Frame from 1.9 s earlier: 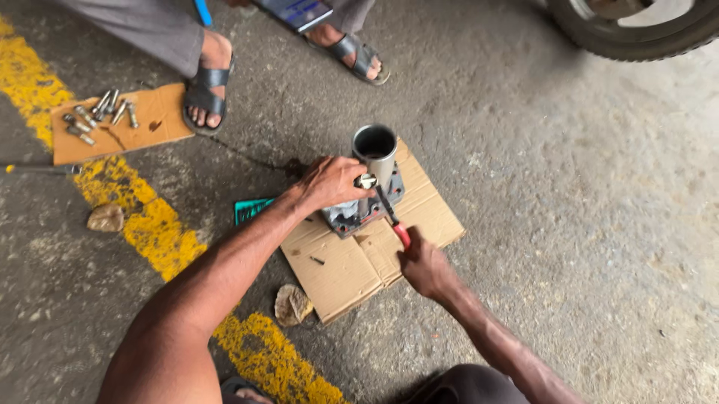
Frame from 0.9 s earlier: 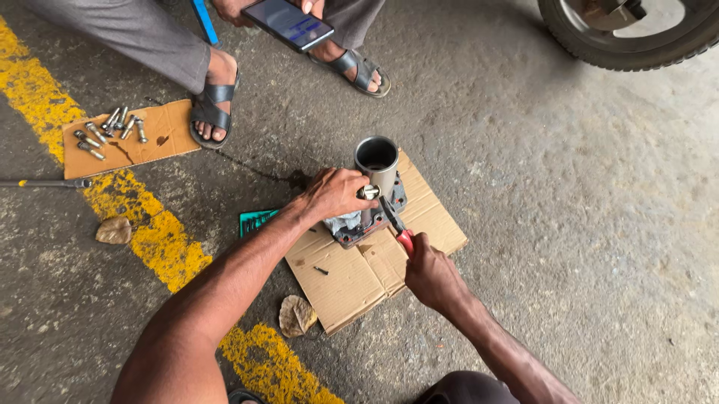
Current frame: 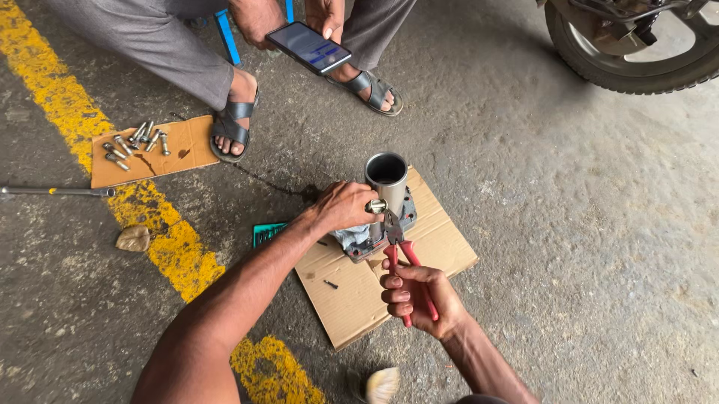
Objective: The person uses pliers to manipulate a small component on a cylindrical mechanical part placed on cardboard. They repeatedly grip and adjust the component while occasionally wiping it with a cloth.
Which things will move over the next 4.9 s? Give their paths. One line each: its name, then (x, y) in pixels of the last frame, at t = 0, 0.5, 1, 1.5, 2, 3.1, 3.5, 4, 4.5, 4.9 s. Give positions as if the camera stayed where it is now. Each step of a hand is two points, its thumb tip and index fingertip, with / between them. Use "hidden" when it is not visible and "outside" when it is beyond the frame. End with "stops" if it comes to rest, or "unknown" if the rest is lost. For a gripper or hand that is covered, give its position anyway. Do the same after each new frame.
red-handled pliers: (398, 247) (401, 248) (408, 249) (415, 246) (416, 246) (417, 246) (420, 242) (420, 247) (419, 248) (413, 250)
right hand: (397, 268)/(389, 266) (399, 277)/(398, 273) (408, 264)/(402, 271) (413, 270)/(419, 272) (421, 264)/(428, 266) (420, 267)/(426, 272) (436, 262)/(442, 257) (428, 264)/(430, 262) (426, 266)/(433, 270) (412, 277)/(407, 276)

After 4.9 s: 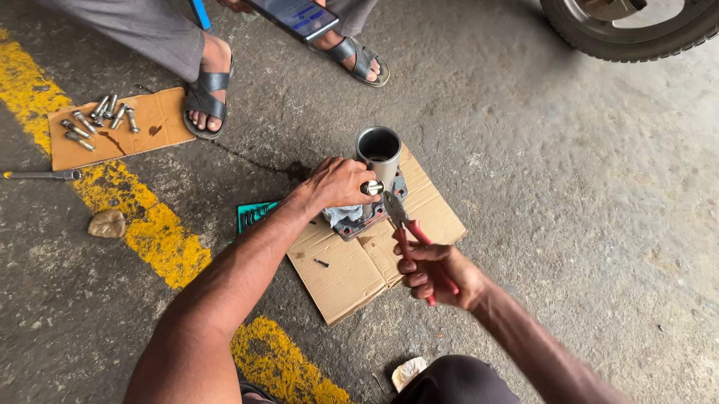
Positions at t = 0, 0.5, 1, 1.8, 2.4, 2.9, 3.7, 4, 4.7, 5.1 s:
red-handled pliers: (406, 228) (406, 228) (406, 230) (416, 220) (409, 224) (416, 223) (422, 257) (410, 261) (411, 212) (407, 208)
light blue cloth rag: (343, 214) (346, 215) (343, 214) (343, 214) (341, 212) (344, 214) (349, 216) (352, 216) (360, 204) (363, 202)
right hand: (405, 256)/(400, 255) (406, 252)/(401, 256) (408, 257)/(403, 257) (429, 244)/(428, 232) (417, 254)/(414, 246) (428, 243)/(431, 236) (425, 279)/(419, 262) (407, 281)/(401, 271) (417, 233)/(409, 226) (404, 222)/(398, 219)

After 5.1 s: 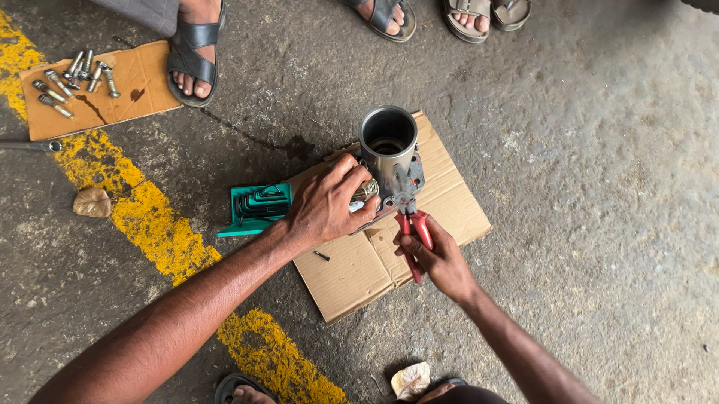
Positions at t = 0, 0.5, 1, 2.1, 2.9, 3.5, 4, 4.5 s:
red-handled pliers: (410, 217) (392, 209) (403, 195) (385, 195) (391, 194) (394, 201) (390, 186) (394, 187)
light blue cloth rag: (356, 209) (355, 228) (354, 237) (351, 240) (334, 235) (331, 233) (331, 231) (335, 228)
left hand: (376, 200)/(364, 177) (362, 202)/(333, 157) (361, 203)/(332, 168) (363, 202)/(330, 165) (352, 210)/(354, 183) (350, 212)/(352, 178) (354, 206)/(352, 186) (356, 205)/(356, 184)
right hand: (404, 236)/(399, 227) (389, 227)/(390, 215) (392, 212)/(394, 204) (385, 209)/(390, 203) (391, 212)/(394, 204) (401, 213)/(407, 207) (385, 206)/(392, 196) (390, 208)/(393, 195)

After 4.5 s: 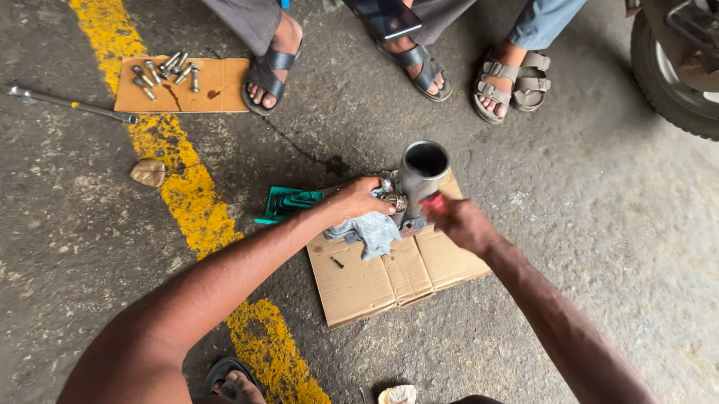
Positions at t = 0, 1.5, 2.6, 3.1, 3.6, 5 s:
red-handled pliers: (429, 201) (445, 258) (431, 227) (432, 219) (426, 236) (391, 280)
light blue cloth rag: (370, 231) (384, 225) (376, 223) (368, 215) (366, 217) (362, 220)
left hand: (392, 212)/(393, 197) (394, 205)/(395, 189) (384, 202)/(401, 187) (382, 202)/(399, 195) (399, 188)/(399, 192) (386, 189)/(400, 176)
right hand: (424, 217)/(426, 209) (435, 253)/(426, 263) (437, 244)/(422, 221) (439, 240)/(425, 229) (420, 249)/(416, 247) (398, 292)/(393, 283)

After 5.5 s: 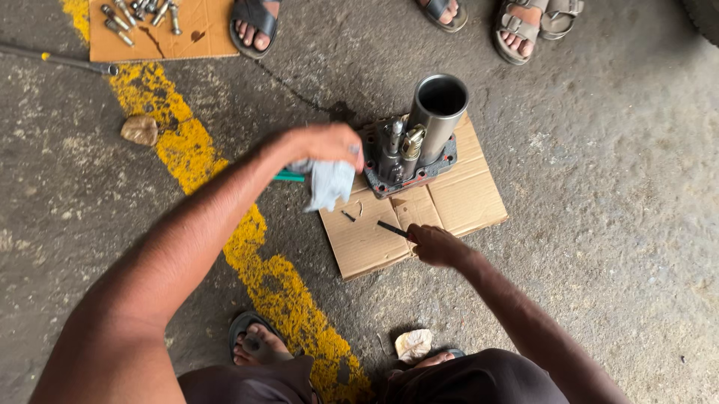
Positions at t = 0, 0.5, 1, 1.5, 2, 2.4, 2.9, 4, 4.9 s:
red-handled pliers: (407, 235) (422, 225) (422, 225) (422, 225) (422, 225) (420, 224) (438, 233) (471, 177) (466, 177)
light blue cloth rag: (330, 183) (353, 216) stops
left hand: (359, 168)/(358, 168) (364, 159)/(362, 156) (401, 154)/(397, 135) (413, 148)/(402, 140) (412, 156)/(416, 120) (417, 148)/(421, 126) (423, 153)/(427, 128) (423, 152)/(417, 131) (421, 142)/(430, 122)
right hand: (416, 247)/(414, 240) (422, 165)/(437, 145) (407, 142)/(425, 128) (425, 135)/(428, 132) (430, 135)/(433, 143) (418, 232)/(427, 202) (429, 242)/(424, 234) (448, 211)/(447, 188) (449, 208)/(456, 179)

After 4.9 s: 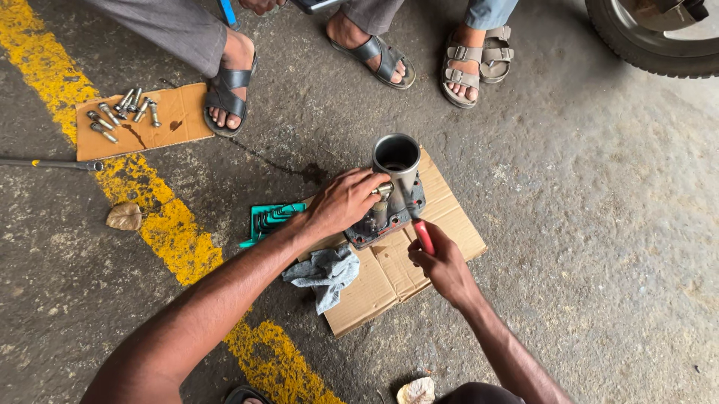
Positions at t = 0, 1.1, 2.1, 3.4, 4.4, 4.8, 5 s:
red-handled pliers: (418, 223) (405, 249) (405, 229) (371, 300) (392, 227) (396, 224) (393, 234)
left hand: (378, 198)/(383, 180) (376, 207)/(380, 178) (372, 173)/(374, 172) (378, 177)/(385, 188) (384, 201)/(378, 190) (388, 199)/(380, 192) (393, 195)/(385, 198)
right hand: (414, 253)/(417, 225) (403, 278)/(398, 253) (420, 255)/(403, 226) (369, 315)/(371, 318) (394, 240)/(394, 233) (393, 237)/(402, 239) (383, 246)/(390, 249)

